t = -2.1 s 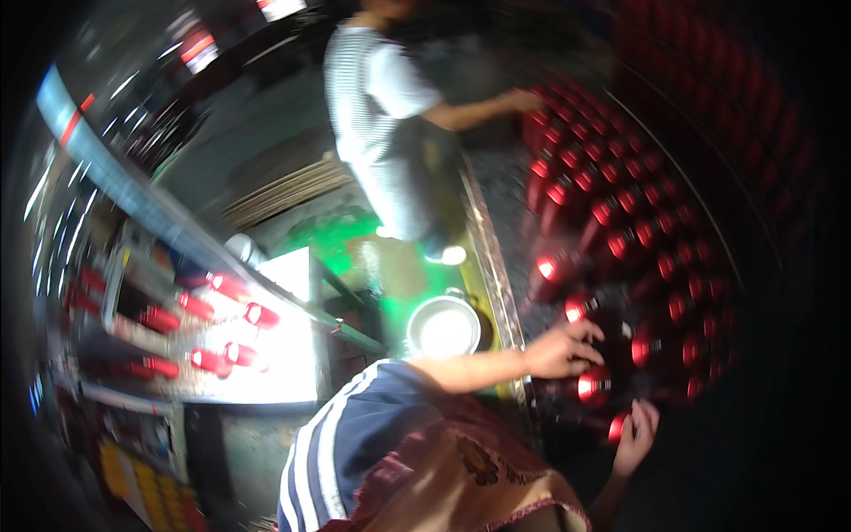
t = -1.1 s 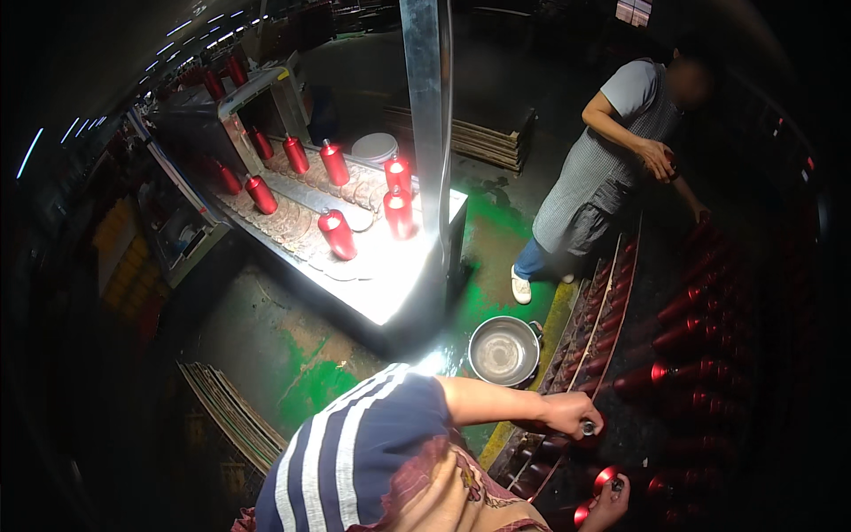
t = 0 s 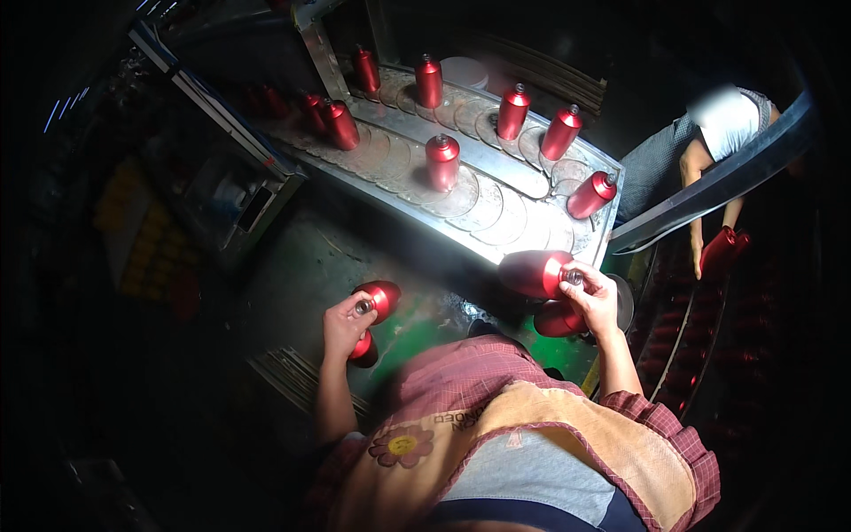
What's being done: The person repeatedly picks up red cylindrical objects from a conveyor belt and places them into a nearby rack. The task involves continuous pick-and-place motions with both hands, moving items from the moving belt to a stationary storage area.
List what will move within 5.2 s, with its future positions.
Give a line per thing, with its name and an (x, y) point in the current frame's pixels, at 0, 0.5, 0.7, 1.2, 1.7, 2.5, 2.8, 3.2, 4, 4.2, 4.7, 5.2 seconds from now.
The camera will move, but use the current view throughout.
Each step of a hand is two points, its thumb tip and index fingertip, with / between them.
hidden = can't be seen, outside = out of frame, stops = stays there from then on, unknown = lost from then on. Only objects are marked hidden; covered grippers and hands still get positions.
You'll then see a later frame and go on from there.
red metal bottle: (378, 301) (433, 84) (440, 77) (407, 58) (407, 58) (407, 58) (407, 58) hidden hidden hidden hidden hidden
red metal bottle: (360, 348) (443, 21) (412, 10) outside (296, 5) (296, 5) (296, 5) hidden hidden hidden hidden hidden
red metal bottle: (539, 274) (531, 140) (529, 139) (493, 79) (493, 79) (493, 79) (493, 79) hidden hidden hidden hidden hidden
red metal bottle: (561, 319) (550, 180) (544, 178) (456, 107) (298, 56) (314, 72) (326, 80) hidden hidden hidden hidden hidden
red metal bottle: hidden hidden hidden hidden hidden hidden hidden (744, 324) (744, 324) (751, 322) (720, 318) (691, 256)
red metal bottle: hidden hidden hidden hidden hidden hidden hidden hidden (738, 403) (738, 403) (742, 403) (742, 337)
left hand: (376, 315)/(373, 301) (427, 117)/(428, 109) (442, 105)/(447, 101) (405, 75)/(409, 69) (255, 108)/(259, 108) (318, 72)/(320, 63) (331, 82)/(327, 69) (578, 245)/(564, 272) (769, 334)/(773, 331) (768, 342)/(776, 338) (764, 311)/(761, 306) (724, 272)/(724, 283)
right hand: (562, 288)/(566, 270) (537, 152)/(535, 145) (541, 150)/(543, 140) (469, 100)/(471, 89) (302, 41)/(300, 41) (344, 80)/(346, 74) (401, 141)/(405, 134) (618, 333)/(631, 325) (714, 445)/(717, 444) (734, 439)/(737, 438) (758, 399)/(766, 394) (768, 359)/(766, 351)

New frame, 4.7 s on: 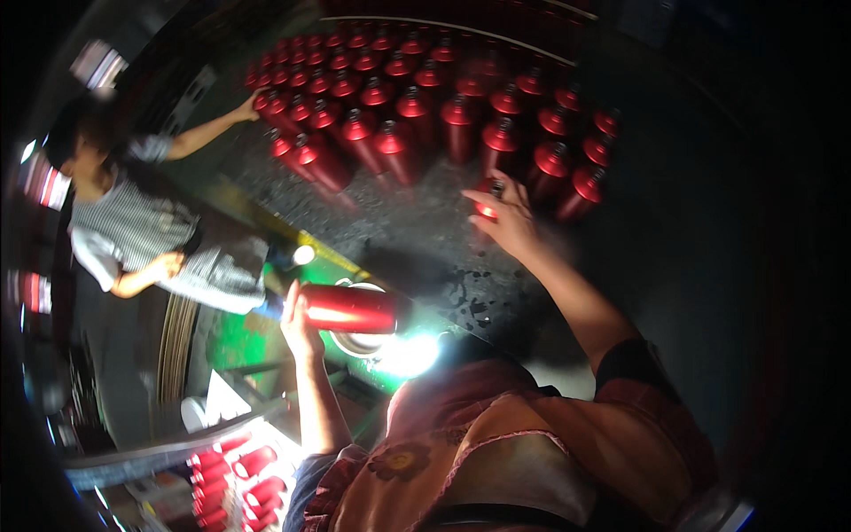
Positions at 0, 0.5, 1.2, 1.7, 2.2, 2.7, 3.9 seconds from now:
red metal bottle: (346, 309) (288, 344) (294, 345) (373, 215) (328, 205) stops
red metal bottle: (488, 206) (364, 273) (384, 286) (440, 241) (445, 248) stops
red metal bottle: (396, 150) (396, 150) (396, 150) (396, 150) (391, 141) (345, 144) (277, 345)
red metal bottle: (580, 193) (580, 193) (580, 193) (580, 193) (581, 192) (605, 238) (438, 330)
left hand: (300, 298)/(300, 282) (283, 342)/(297, 327) (253, 324)/(263, 312) (393, 225)/(391, 204) (410, 148)/(418, 122) (326, 149)/(315, 119) (252, 337)/(261, 321)
right hand: (474, 222)/(468, 194) (387, 238)/(375, 235) (389, 253)/(381, 239) (435, 261)/(422, 244) (567, 181)/(569, 158) (637, 221)/(641, 201) (396, 307)/(385, 305)

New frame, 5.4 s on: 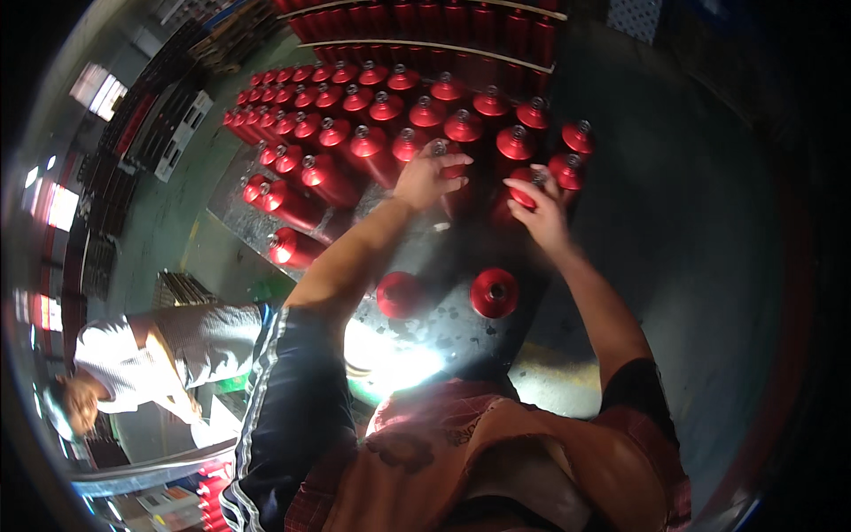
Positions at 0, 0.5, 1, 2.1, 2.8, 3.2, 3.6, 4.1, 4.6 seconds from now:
red metal bottle: (399, 295) (399, 295) (399, 295) (399, 295) (416, 316) (383, 387) (366, 526) outside outside
red metal bottle: (493, 293) (493, 293) (493, 293) (493, 293) (506, 313) (488, 334) (436, 453) outside outside
red metal bottle: (449, 173) (271, 332) (272, 357) (368, 313) (382, 340) (390, 357) (414, 487) outside outside
red metal bottle: (524, 190) (378, 352) (284, 365) (490, 349) (513, 376) (500, 395) (473, 489) outside outside
left hand: (461, 184)/(466, 158) (203, 347)/(212, 320) (260, 373)/(267, 360) (367, 347)/(370, 331) (412, 350)/(419, 320) (364, 419)/(366, 405) outside outside outside
right hand: (511, 207)/(509, 183) (432, 313)/(411, 270) (273, 362)/(257, 370) (478, 362)/(473, 349) (501, 328)/(512, 298) (496, 348)/(498, 337) (450, 476)/(442, 474) outside outside

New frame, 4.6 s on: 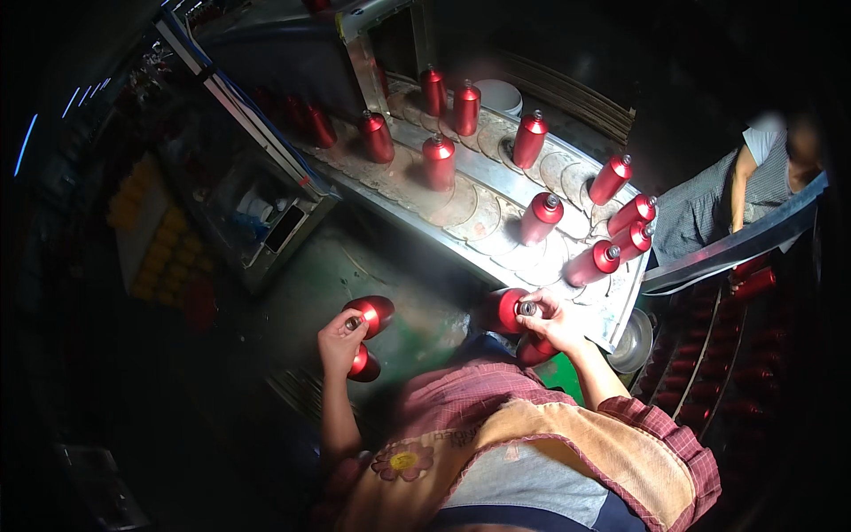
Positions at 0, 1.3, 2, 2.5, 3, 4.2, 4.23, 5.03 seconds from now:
red metal bottle: (368, 315) (438, 123) (424, 110) (415, 139) (445, 177) hidden hidden hidden
red metal bottle: (505, 311) (489, 80) hidden hidden hidden hidden hidden hidden
red metal bottle: (360, 363) (404, 214) (413, 195) (411, 180) (411, 180) hidden hidden hidden
red metal bottle: (536, 347) (531, 75) (451, 71) (511, 143) (511, 143) hidden hidden hidden
left hand: (366, 322)/(361, 315) (439, 124)/(445, 122) (404, 104)/(396, 87) (427, 144)/(431, 133) (520, 257)/(514, 261) (754, 406)/(760, 397) (755, 406)/(762, 395) (752, 455)/(757, 455)
right hand: (522, 323)/(523, 307) (562, 43)/(566, 37) (453, 50)/(454, 44) (501, 124)/(505, 121) (515, 301)/(523, 295) (717, 456)/(718, 452) (718, 457)/(719, 453) (736, 481)/(740, 479)

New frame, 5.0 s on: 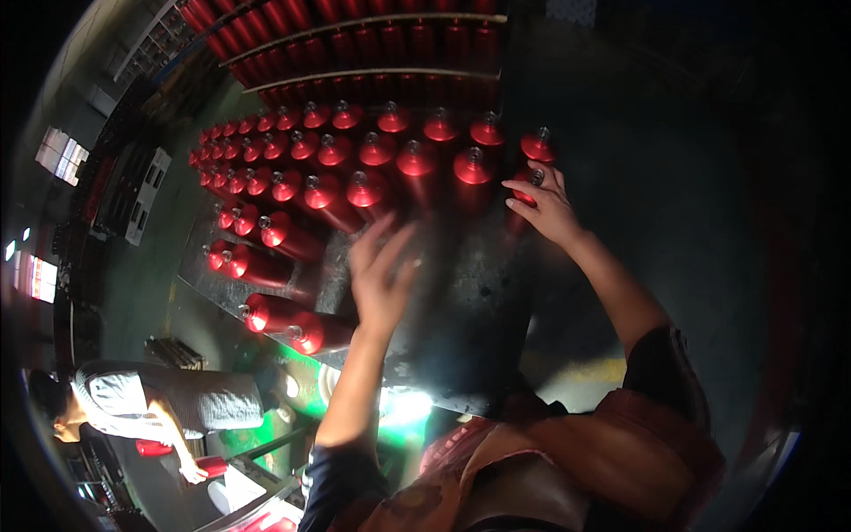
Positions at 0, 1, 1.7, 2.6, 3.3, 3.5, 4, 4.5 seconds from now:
red metal bottle: (372, 199) (333, 462) (258, 443) (354, 356) (383, 341) stops
red metal bottle: (525, 197) (479, 392) (260, 430) (418, 301) (438, 301) stops
red metal bottle: hidden hidden hidden (374, 204) (374, 204) (378, 198) (333, 279) (259, 415)
red metal bottle: hidden hidden hidden (524, 208) (543, 153) (545, 148) (586, 231) (321, 432)
left hand: (405, 263)/(402, 232) (283, 477)/(273, 452) (256, 456)/(260, 443) (376, 381)/(365, 367) (401, 205)/(390, 171) (404, 195)/(391, 166) (296, 336)/(264, 308) (256, 467)/(263, 444)
right hand: (513, 206)/(508, 183) (520, 368)/(502, 343) (255, 437)/(247, 452) (406, 338)/(387, 330) (533, 161)/(526, 139) (536, 159)/(530, 140) (621, 209)/(613, 189) (308, 446)/(294, 459)

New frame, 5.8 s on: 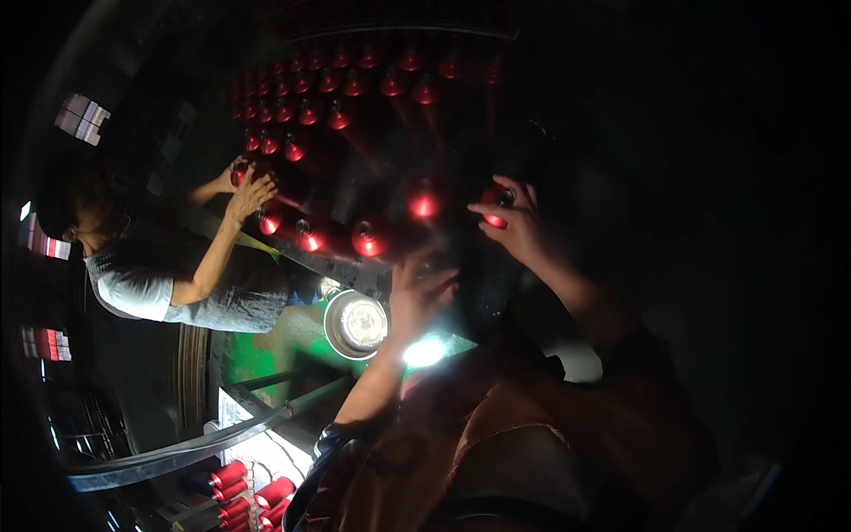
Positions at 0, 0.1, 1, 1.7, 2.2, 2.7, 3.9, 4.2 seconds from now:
red metal bottle: (368, 238) (368, 238) (368, 238) (368, 238) (368, 238) (368, 238) (407, 220) (412, 223)
red metal bottle: (425, 101) (425, 101) (450, 89) (261, 309) (241, 369) (287, 412) (468, 309) (468, 309)
red metal bottle: hidden (500, 72) (527, 77) (430, 201) (238, 339) (396, 395) (542, 220) (542, 220)
left hand: (449, 292)/(452, 270) (463, 280)/(468, 259) (471, 93)/(464, 64) (199, 336)/(199, 307) (242, 381)/(251, 363) (246, 394)/(254, 380) (399, 284)/(392, 272) (416, 297)/(396, 276)
right hand: (482, 226)/(471, 206) (491, 222)/(479, 200) (519, 79)/(514, 61) (501, 155)/(471, 131) (242, 333)/(232, 353) (397, 356)/(376, 327) (556, 147)/(548, 131) (553, 154)/(549, 141)

